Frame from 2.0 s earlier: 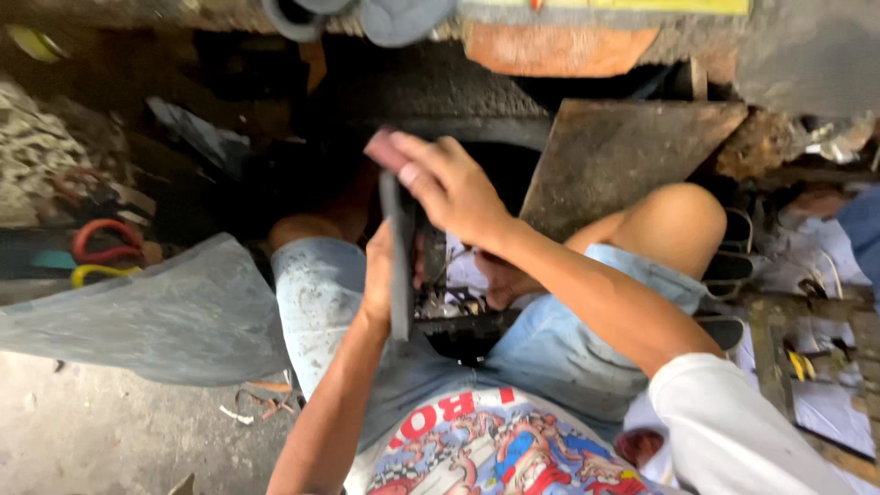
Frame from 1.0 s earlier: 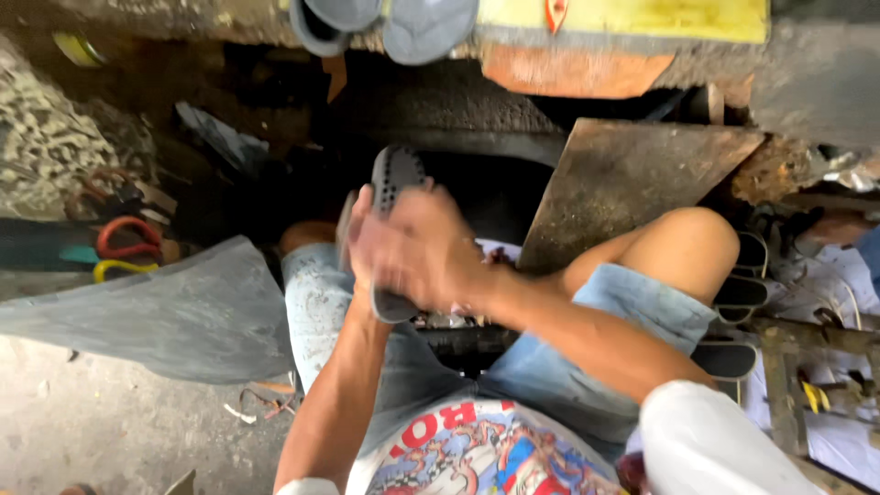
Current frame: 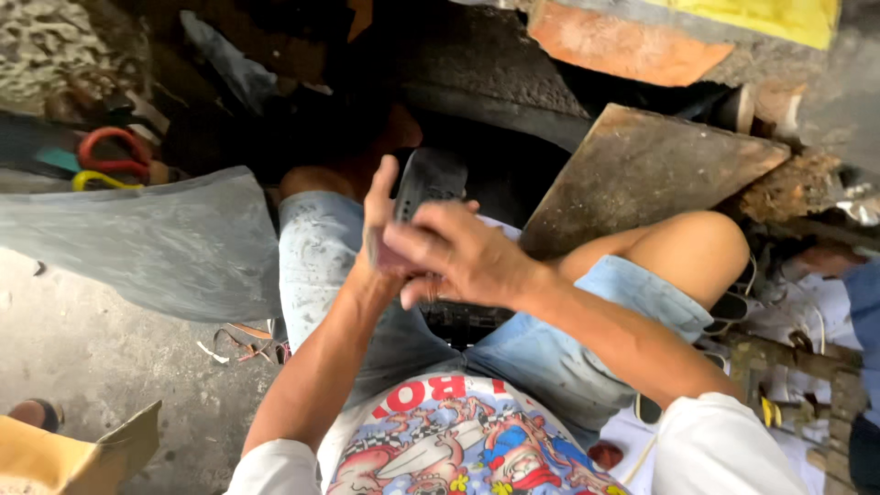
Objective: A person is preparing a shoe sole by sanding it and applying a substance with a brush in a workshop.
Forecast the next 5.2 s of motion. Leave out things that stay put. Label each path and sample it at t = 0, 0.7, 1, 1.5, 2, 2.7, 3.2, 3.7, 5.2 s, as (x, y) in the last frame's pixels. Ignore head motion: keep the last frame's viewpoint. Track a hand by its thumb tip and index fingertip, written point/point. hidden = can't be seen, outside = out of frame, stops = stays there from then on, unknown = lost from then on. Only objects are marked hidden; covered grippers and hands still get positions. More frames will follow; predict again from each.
dark gray rubber shoe sole: (426, 199) (405, 187) (403, 186) (427, 202) (459, 233) (435, 203) (446, 166) (417, 165) (404, 173)
maroon sanding block: (393, 252) (393, 213) (382, 248) (465, 130) (578, 39) (751, 34) (751, 34) hidden hidden
yellow-handled paintbrush: outside outside outside outside outside outside (473, 205) (493, 173) (485, 212)
left hand: (393, 166)/(445, 185) (370, 166)/(411, 182) (358, 173)/(417, 173) (390, 171)/(435, 173) (439, 209)/(458, 204) (403, 185)/(458, 179) (423, 155)/(475, 163) (396, 139)/(429, 149) (376, 149)/(424, 164)
right hand: (407, 286)/(398, 226) (413, 237)/(396, 214) (402, 275)/(382, 251) (459, 166)/(462, 132) (563, 86)/(581, 46) outside (464, 210)/(477, 199) (479, 163)/(489, 160) (478, 211)/(478, 207)

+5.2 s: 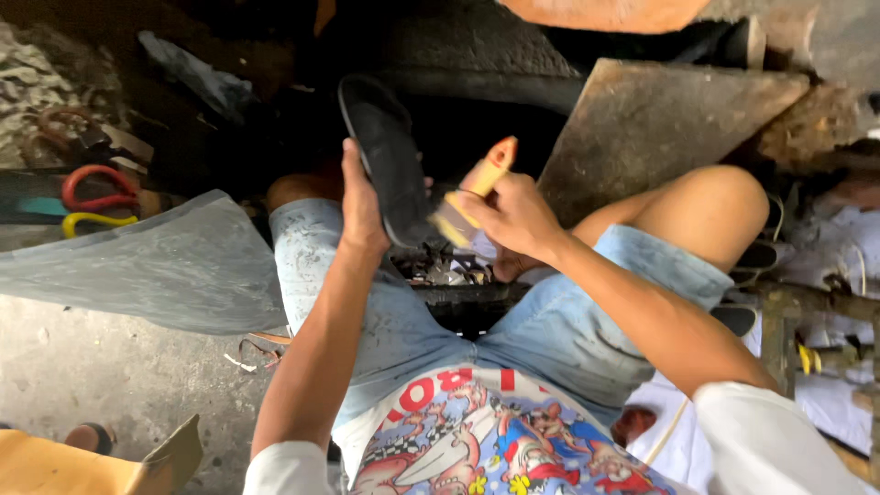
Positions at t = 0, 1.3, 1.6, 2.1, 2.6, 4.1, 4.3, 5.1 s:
dark gray rubber shoe sole: (386, 161) (417, 207) (468, 182) (422, 160) (419, 179) (428, 196) (450, 212) (439, 92)
yellow-handled paintbrush: (474, 193) (485, 120) (480, 102) (454, 183) (457, 132) (509, 158) (516, 256) (488, 82)
left hand: (352, 140)/(407, 148) (413, 174)/(438, 199) (457, 197)/(446, 171) (362, 156)/(395, 131) (423, 200)/(426, 170) (416, 166)/(424, 142) (466, 184)/(470, 153) (508, 236)/(475, 160)
right hand: (468, 191)/(468, 187) (476, 103)/(478, 119) (495, 87)/(481, 117) (453, 181)/(448, 172) (440, 130)/(448, 113) (492, 145)/(488, 148) (494, 155)/(468, 172) (496, 80)/(433, 100)

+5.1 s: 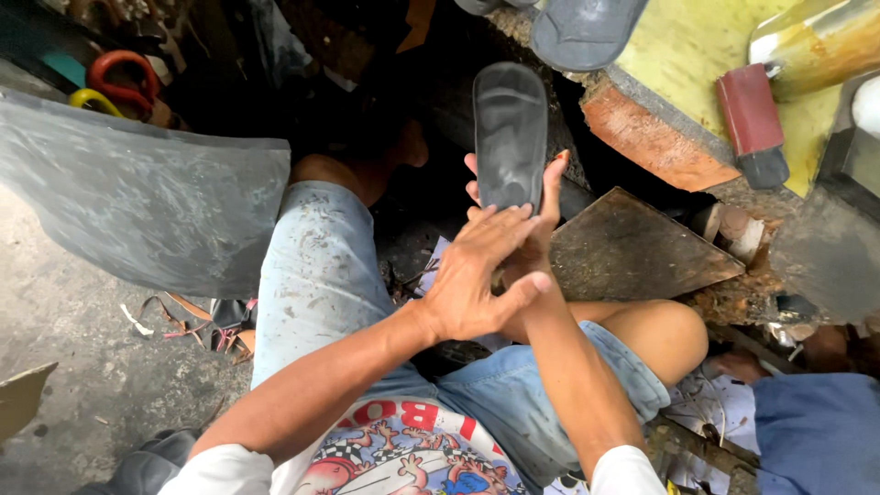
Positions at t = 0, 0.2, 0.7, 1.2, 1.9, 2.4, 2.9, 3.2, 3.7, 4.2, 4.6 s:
dark gray rubber shoe sole: (510, 148) (501, 127) (534, 176) (505, 157) (490, 190) (480, 225) (459, 207) (470, 209) (474, 261) (472, 210) (486, 243)
yellow-handled paintbrush: (561, 159) (556, 176) (572, 207) (540, 229) (511, 289) (547, 178) (556, 226) (511, 218) (574, 187) (535, 232) (556, 202)
left hand: (547, 288)/(537, 216) (567, 218)/(538, 142) (559, 327)/(534, 237) (585, 253)/(566, 170) (480, 210)/(444, 184) (453, 195)/(487, 209) (430, 189)/(477, 213) (463, 172)/(470, 203) (463, 226)/(483, 260) (445, 180)/(491, 205) (471, 200)/(501, 226)
right hand: (565, 161)/(498, 152) (523, 198)/(509, 176) (569, 202)/(507, 188) (577, 211)/(509, 190) (532, 207)/(500, 198) (544, 187)/(551, 164) (539, 214)/(540, 204) (512, 220)/(508, 201) (539, 193)/(544, 177) (519, 239)/(515, 227) (547, 193)/(544, 183)

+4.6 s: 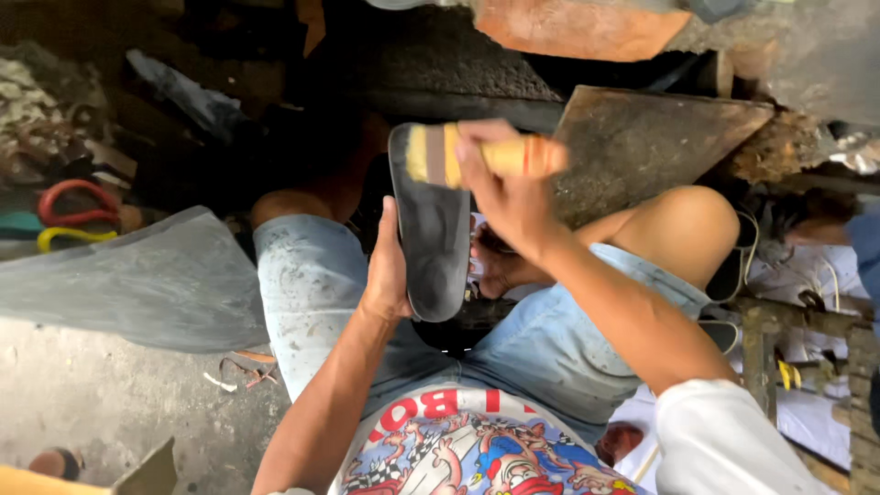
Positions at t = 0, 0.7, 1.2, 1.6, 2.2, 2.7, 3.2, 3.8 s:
dark gray rubber shoe sole: (432, 223) (415, 229) (421, 269) (397, 227) (431, 219) (416, 244) (460, 211) outside
yellow-handled paintbrush: (476, 155) (452, 267) (461, 174) (443, 378) (548, 133) (523, 144) (548, 203) (512, 175)
left hand: (399, 187)/(454, 193) (376, 212)/(438, 202) (417, 220)/(444, 242) (378, 193)/(412, 217) (398, 212)/(424, 196) (388, 222)/(447, 233) (382, 235)/(414, 218) outside
right hand: (461, 151)/(456, 140) (433, 281)/(428, 256) (436, 187)/(440, 174) (416, 370)/(413, 355) (532, 138)/(530, 135) (506, 149)/(505, 139) (520, 161)/(527, 182) (541, 96)/(481, 116)

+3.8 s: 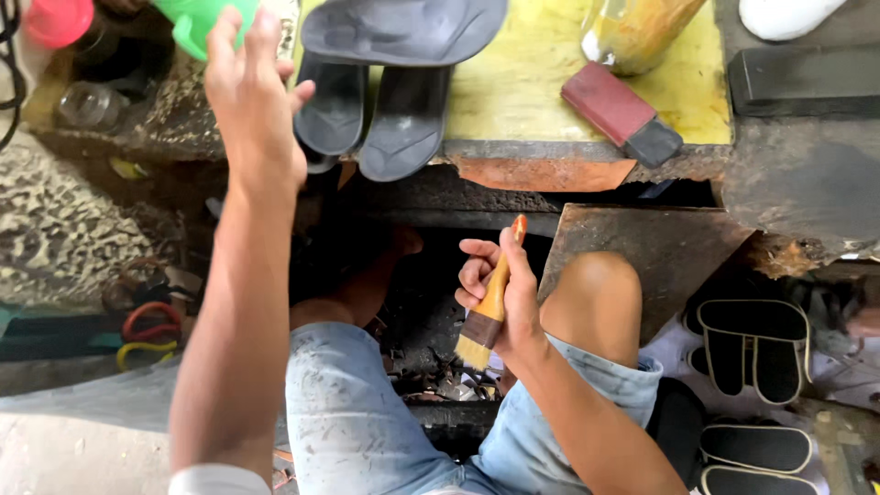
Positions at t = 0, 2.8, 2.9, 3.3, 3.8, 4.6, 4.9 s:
maroon sanding block: (619, 113) hidden hidden (429, 305) (403, 291) (404, 309) (423, 303)
dark gray rubber shoe sole: hidden outside outside outside (438, 326) (413, 329) (418, 334)
left hand: (273, 31)/(257, 21) outside outside outside (399, 297)/(434, 292) (376, 302)/(412, 298) (388, 305)/(420, 307)

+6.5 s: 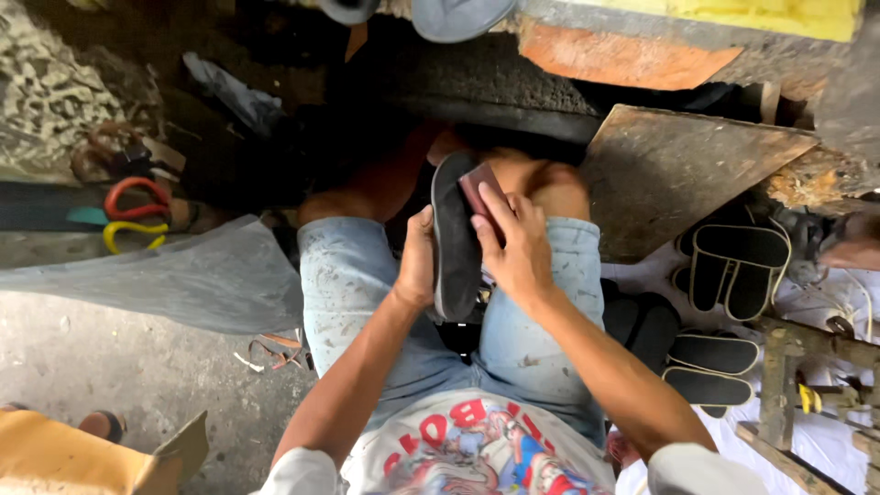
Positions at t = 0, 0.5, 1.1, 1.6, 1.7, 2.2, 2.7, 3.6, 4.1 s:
maroon sanding block: (484, 195) (407, 270) (409, 251) (421, 245) (435, 225) (397, 196) (475, 205) (436, 274) (429, 192)
dark gray rubber shoe sole: (457, 237) (439, 235) (454, 254) (449, 227) (454, 242) (443, 258) (457, 198) (436, 197) (440, 254)
left hand: (427, 202)/(457, 213) (426, 195)/(461, 215) (444, 229)/(453, 235) (428, 206)/(461, 216) (440, 207)/(473, 220) (421, 217)/(445, 209) (422, 178)/(453, 187) (412, 174)/(431, 184) (406, 186)/(440, 199)
right hand: (464, 233)/(463, 200) (430, 267)/(413, 256) (433, 267)/(415, 250) (437, 257)/(430, 228) (450, 249)/(439, 226) (427, 218)/(407, 193) (464, 252)/(481, 195) (439, 277)/(424, 255) (437, 232)/(428, 218)

